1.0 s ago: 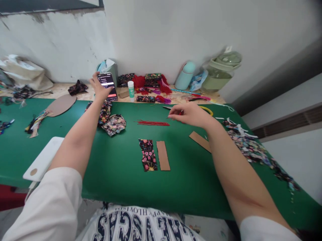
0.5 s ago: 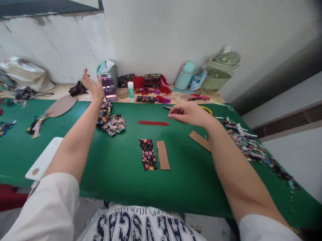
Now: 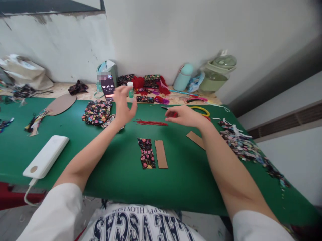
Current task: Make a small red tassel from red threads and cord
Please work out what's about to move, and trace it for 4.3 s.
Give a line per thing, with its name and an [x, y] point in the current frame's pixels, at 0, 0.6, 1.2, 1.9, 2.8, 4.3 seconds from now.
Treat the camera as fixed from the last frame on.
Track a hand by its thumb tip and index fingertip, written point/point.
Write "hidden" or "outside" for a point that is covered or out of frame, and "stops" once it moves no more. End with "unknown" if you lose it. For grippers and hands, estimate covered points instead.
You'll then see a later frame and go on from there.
straight bundle of red threads: [152, 123] [154, 124] [153, 123] [153, 124] [159, 124] [159, 124]
left hand: [137, 100]/[132, 86] [149, 129]/[154, 118] [144, 122]/[151, 118] [143, 122]/[149, 117] [143, 120]/[149, 115] [144, 121]/[150, 118]
right hand: [166, 120]/[167, 119] [163, 127]/[159, 120] [163, 122]/[162, 124] [170, 113]/[166, 114] [169, 117]/[169, 119] [178, 98]/[181, 95]

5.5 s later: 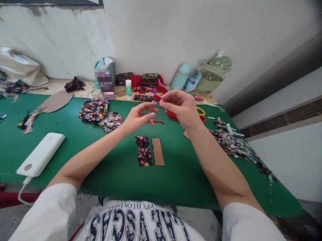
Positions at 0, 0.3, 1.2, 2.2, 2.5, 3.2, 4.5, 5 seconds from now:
single red thread: [157, 114] [156, 113] [158, 113] [159, 110] [159, 110] [157, 108] [150, 120] hidden
left hand: [157, 114]/[158, 106] [161, 116]/[158, 114] [162, 116]/[162, 111] [159, 113]/[158, 114] [158, 113]/[158, 114] [148, 112]/[146, 113] [134, 118]/[136, 120] [135, 118]/[136, 120]
right hand: [159, 104]/[164, 99] [156, 107]/[160, 103] [157, 106]/[163, 101] [163, 106]/[159, 106] [164, 107]/[161, 108] [173, 103]/[173, 107] [166, 118]/[165, 121] [165, 120]/[165, 122]

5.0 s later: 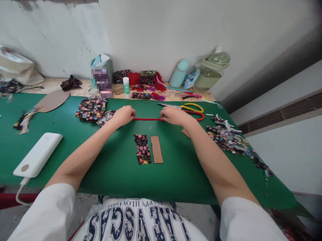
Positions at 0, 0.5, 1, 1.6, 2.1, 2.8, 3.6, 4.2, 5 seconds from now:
left hand: [133, 117]/[134, 118] [138, 120]/[142, 114] [137, 119]/[142, 117] [137, 119]/[142, 117] [138, 119]/[143, 116] [141, 117]/[145, 115] [141, 117]/[145, 116] stops
right hand: [164, 118]/[163, 120] [160, 120]/[158, 119] [161, 118]/[158, 119] [161, 118]/[159, 120] [169, 111]/[163, 111] [164, 111]/[162, 110] [168, 108]/[163, 109] [169, 114]/[165, 115] [169, 114]/[165, 116]

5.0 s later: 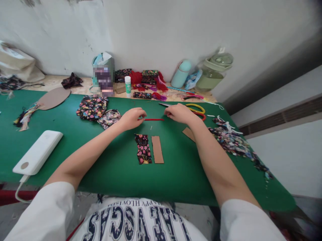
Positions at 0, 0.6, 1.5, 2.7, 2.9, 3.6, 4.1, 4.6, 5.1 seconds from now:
left hand: [143, 118]/[146, 118] [143, 118]/[146, 118] [175, 99]/[175, 93] [170, 103]/[174, 100] [170, 100]/[173, 98] [170, 102]/[170, 98] [169, 102]/[169, 101] [168, 102]/[169, 101] [162, 100]/[164, 98]
right hand: [170, 114]/[166, 116] [178, 97]/[176, 95] [179, 92]/[178, 89] [191, 84]/[195, 83] [182, 93]/[184, 93] [171, 104]/[173, 105] [179, 101]/[176, 104] [185, 100]/[183, 102] [193, 87]/[191, 90]

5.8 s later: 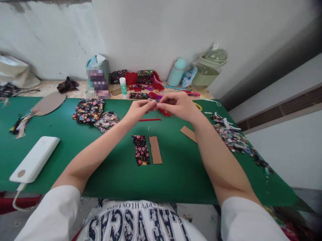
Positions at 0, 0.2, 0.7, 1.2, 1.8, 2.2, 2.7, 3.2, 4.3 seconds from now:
single red thread: [156, 106] [154, 110] [151, 113] [149, 106] [150, 104] [151, 104] [151, 105] [153, 107] [147, 117]
left hand: [157, 101]/[158, 105] [155, 104]/[155, 106] [153, 107]/[150, 105] [147, 104]/[146, 102] [150, 103]/[143, 104] [150, 104]/[144, 105] [151, 106]/[145, 107] [154, 110]/[151, 104] [131, 117]/[136, 119]
right hand: [156, 105]/[159, 107] [151, 110]/[156, 111] [150, 113]/[153, 114] [151, 107]/[153, 104] [151, 105]/[152, 104] [152, 104]/[152, 103] [152, 105]/[151, 104] [151, 104]/[153, 105] [159, 114]/[158, 115]

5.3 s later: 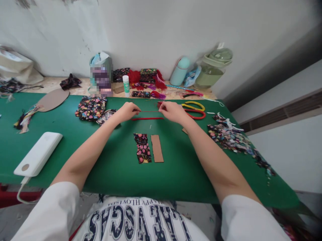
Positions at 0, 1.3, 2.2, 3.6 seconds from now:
right hand: [161, 110]/[160, 111] [162, 115]/[160, 116] [176, 113]/[173, 114] [174, 98]/[173, 98]

